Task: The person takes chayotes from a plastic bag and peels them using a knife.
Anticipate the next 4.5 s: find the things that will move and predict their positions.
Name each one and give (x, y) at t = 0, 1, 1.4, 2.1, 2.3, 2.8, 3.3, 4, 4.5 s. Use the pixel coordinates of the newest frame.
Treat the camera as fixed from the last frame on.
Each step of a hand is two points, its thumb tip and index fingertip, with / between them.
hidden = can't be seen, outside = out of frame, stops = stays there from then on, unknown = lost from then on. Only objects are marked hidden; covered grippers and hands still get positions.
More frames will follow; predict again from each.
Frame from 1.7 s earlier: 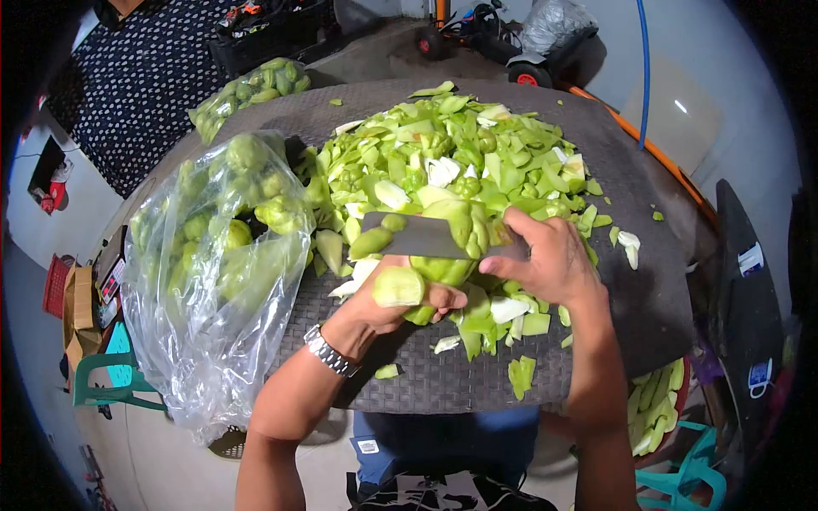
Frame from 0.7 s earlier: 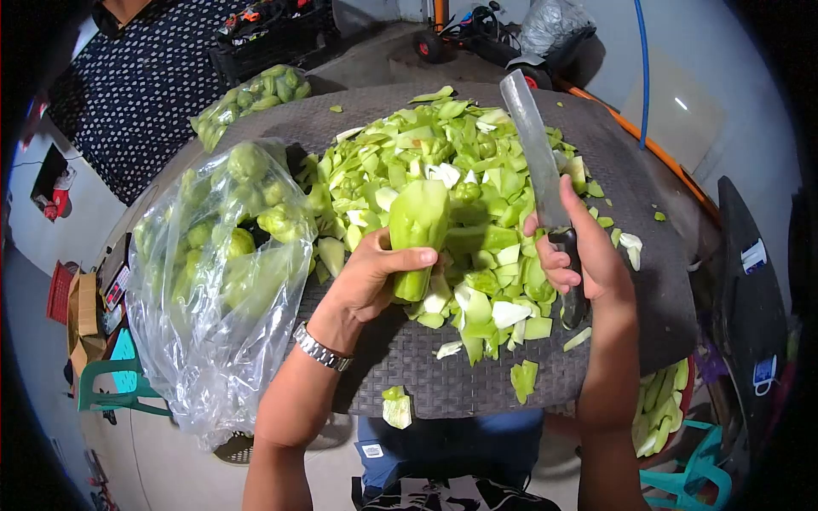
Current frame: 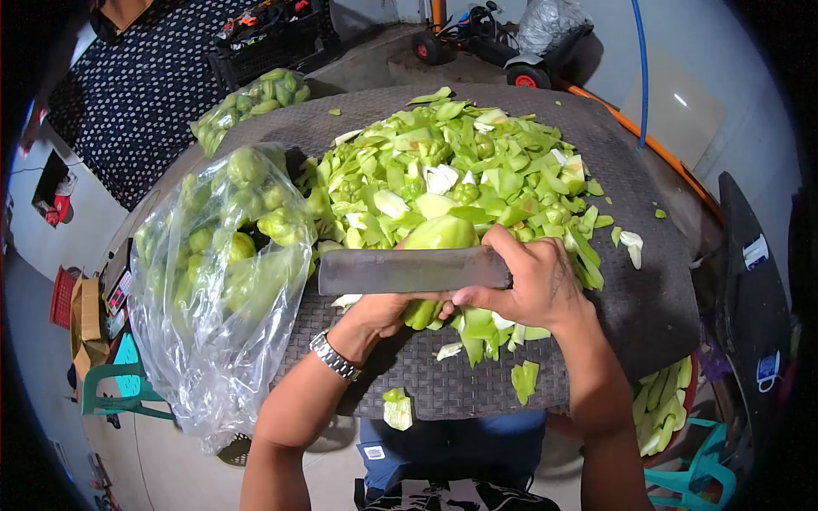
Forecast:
green chayote: (435, 243) (419, 226) (440, 249) (410, 250) (411, 251) (412, 247) (417, 248) (417, 260) (417, 247)
large knife with black handle: (441, 270) (485, 204) (480, 203) (379, 308) (380, 307) (387, 288) (396, 274) (411, 259) (402, 269)
left hand: (450, 291)/(449, 246) (382, 209)/(420, 205) (396, 224)/(440, 220) (382, 225)/(429, 220) (381, 230)/(428, 225) (380, 231)/(417, 213) (380, 230)/(419, 210) (387, 245)/(416, 206) (372, 231)/(418, 207)
right hand: (454, 300)/(494, 253) (485, 246)/(498, 260) (476, 241)/(486, 252) (416, 343)/(425, 235) (417, 341)/(426, 239) (428, 315)/(426, 235) (448, 304)/(434, 241) (454, 291)/(472, 202) (449, 298)/(467, 197)

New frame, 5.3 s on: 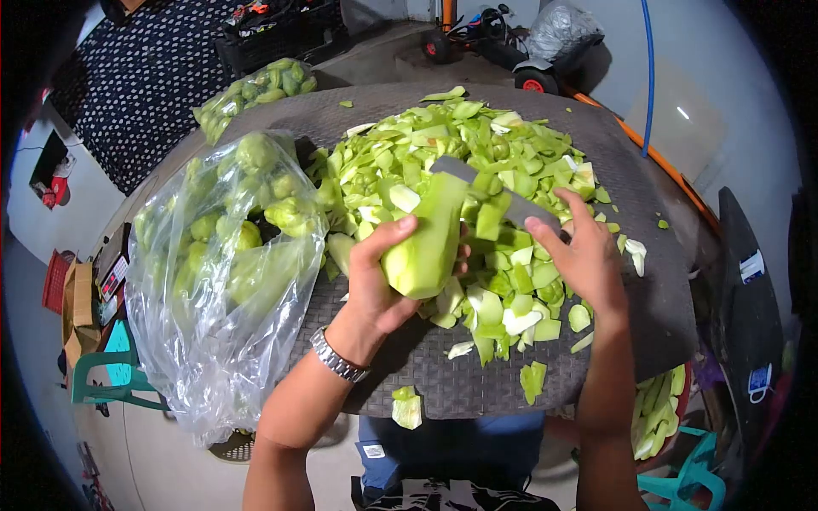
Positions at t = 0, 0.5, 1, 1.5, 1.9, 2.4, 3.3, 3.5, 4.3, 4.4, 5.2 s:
green chayote: (426, 240) (464, 275) (441, 257) (430, 242) (415, 229) (415, 230) (427, 238) (431, 241) (415, 236) (421, 238) (426, 255)
large knife with black handle: (507, 204) (495, 218) (492, 210) (433, 212) (433, 212) (433, 212) (618, 186) (477, 222) (423, 283) (416, 288) (465, 236)
left hand: (405, 212)/(454, 212) (466, 294)/(470, 210) (409, 253)/(466, 216) (409, 227)/(452, 212) (399, 214)/(435, 205) (395, 212)/(433, 198) (396, 214)/(447, 207) (396, 213)/(440, 213) (385, 215)/(426, 214) (395, 217)/(431, 218) (396, 219)/(437, 219)
right hand: (534, 227)/(562, 196) (520, 265)/(536, 201) (516, 257)/(537, 197) (506, 249)/(525, 191) (414, 427)/(392, 412) (547, 206)/(535, 182) (569, 190)/(566, 205) (484, 270)/(517, 240) (452, 307)/(490, 268) (446, 313)/(484, 271) (483, 264)/(516, 243)

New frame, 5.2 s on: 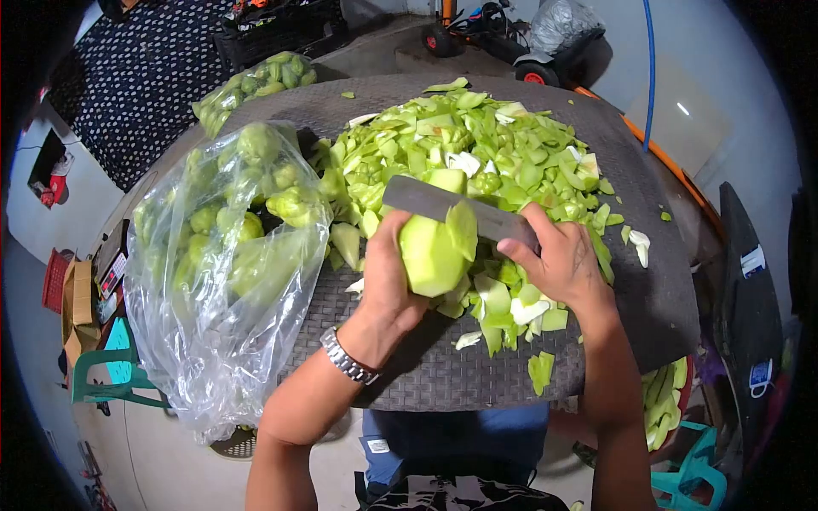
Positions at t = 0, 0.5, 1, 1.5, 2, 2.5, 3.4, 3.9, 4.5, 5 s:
green chayote: (435, 243) (447, 235) (445, 248) (441, 241) (429, 225) (436, 224) (450, 227) (458, 231) (452, 251) (436, 228)
large knife with black handle: (479, 220) (454, 246) (487, 217) (532, 184) (524, 214) (426, 280) (449, 270) (463, 264) (503, 223) (562, 196)
left hand: (403, 206)/(445, 207) (411, 213)/(444, 214) (413, 208)/(449, 209) (418, 202)/(463, 211) (406, 193)/(443, 199) (408, 196)/(446, 204) (425, 200)/(460, 208) (429, 202)/(466, 214) (424, 207)/(460, 214) (412, 189)/(449, 204)
right hand: (492, 252)/(524, 232) (475, 276)/(508, 247) (501, 247)/(531, 227) (548, 205)/(571, 216) (548, 198)/(496, 269) (451, 313)/(486, 268) (473, 300)/(507, 258) (481, 292)/(511, 252) (507, 254)/(534, 229) (568, 187)/(523, 256)

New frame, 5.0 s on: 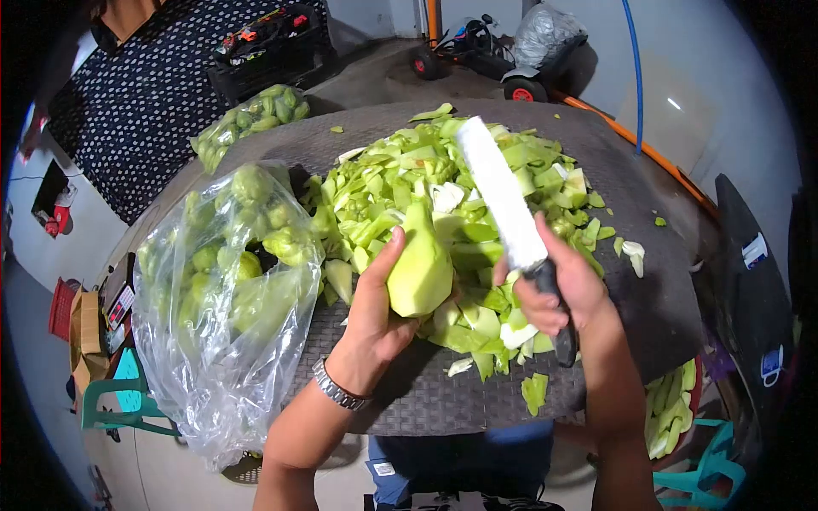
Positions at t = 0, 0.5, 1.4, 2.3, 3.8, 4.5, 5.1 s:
green chayote: (418, 263) (426, 260) (442, 264) (428, 270) (436, 263) (423, 270) (419, 265)
large knife with black handle: (519, 234) (417, 311) (435, 313) (526, 225) (428, 311) (528, 220) (413, 314)
left hand: (392, 228)/(430, 238) (408, 267)/(437, 233) (415, 237)/(454, 250) (416, 244)/(442, 247) (405, 238)/(453, 245) (397, 246)/(443, 253) (383, 252)/(428, 237)
right hand: (545, 212)/(503, 284) (440, 339)/(474, 295) (467, 334)/(495, 284) (551, 211)/(511, 282) (461, 335)/(485, 287) (547, 214)/(526, 267) (436, 342)/(466, 299)

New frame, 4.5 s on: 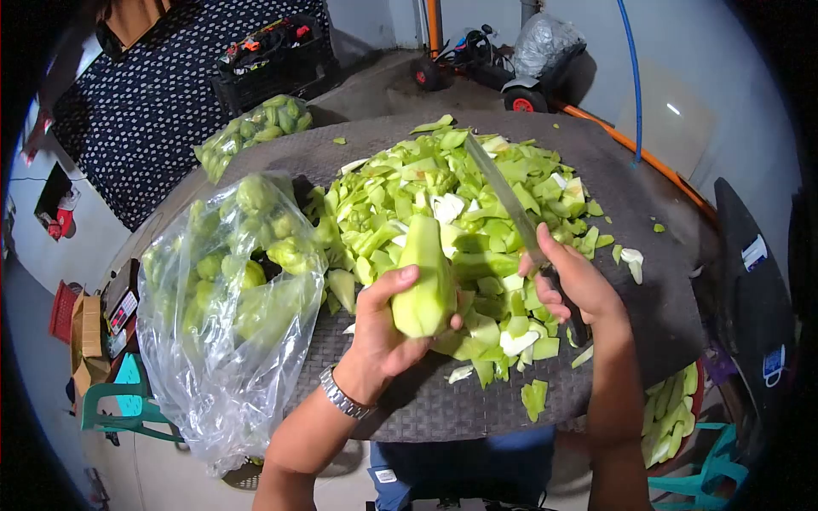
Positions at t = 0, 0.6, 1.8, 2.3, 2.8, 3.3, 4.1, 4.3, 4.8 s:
large knife with black handle: (525, 230) (414, 321) (442, 268) (415, 324) (420, 309) (462, 266) (510, 209) (526, 232) (411, 319)
left hand: (399, 256)/(443, 262) (385, 261)/(429, 247) (372, 255)/(416, 247) (392, 253)/(437, 251) (384, 254)/(432, 252) (385, 255)/(433, 258) (386, 246)/(443, 249) (379, 241)/(426, 242) (388, 247)/(433, 254)
right hand: (545, 223)/(524, 275) (436, 349)/(465, 307) (469, 302)/(491, 283) (439, 353)/(468, 304) (449, 334)/(481, 297) (482, 293)/(509, 266) (533, 235)/(548, 249) (547, 220)/(519, 282) (436, 351)/(467, 307)

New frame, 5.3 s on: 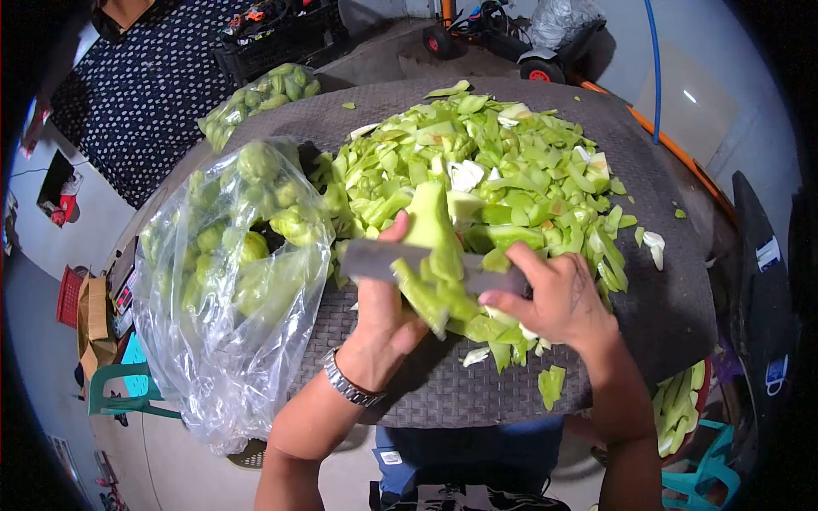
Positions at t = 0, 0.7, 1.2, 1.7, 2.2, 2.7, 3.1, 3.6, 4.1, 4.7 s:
green chayote: (429, 238) (447, 238) (440, 269) (431, 243) (441, 240) (443, 238) (437, 235) (449, 241) (434, 264) (436, 271)
large knife with black handle: (451, 270) (453, 266) (492, 222) (521, 210) (427, 304) (426, 299) (451, 277) (445, 278) (492, 231) (484, 236)
left hand: (393, 218)/(440, 216) (391, 233)/(449, 223) (416, 220)/(472, 226) (407, 210)/(441, 215) (412, 219)/(459, 222) (416, 224)/(457, 227) (406, 211)/(448, 217) (415, 214)/(462, 221) (407, 220)/(453, 230) (413, 239)/(456, 242)
right hand: (482, 298)/(513, 259) (486, 294)/(516, 257) (519, 255)/(547, 226) (530, 240)/(542, 259) (448, 339)/(485, 284) (459, 328)/(497, 280) (487, 306)/(516, 253) (482, 310)/(511, 268) (518, 273)/(545, 255) (516, 271)/(542, 241)

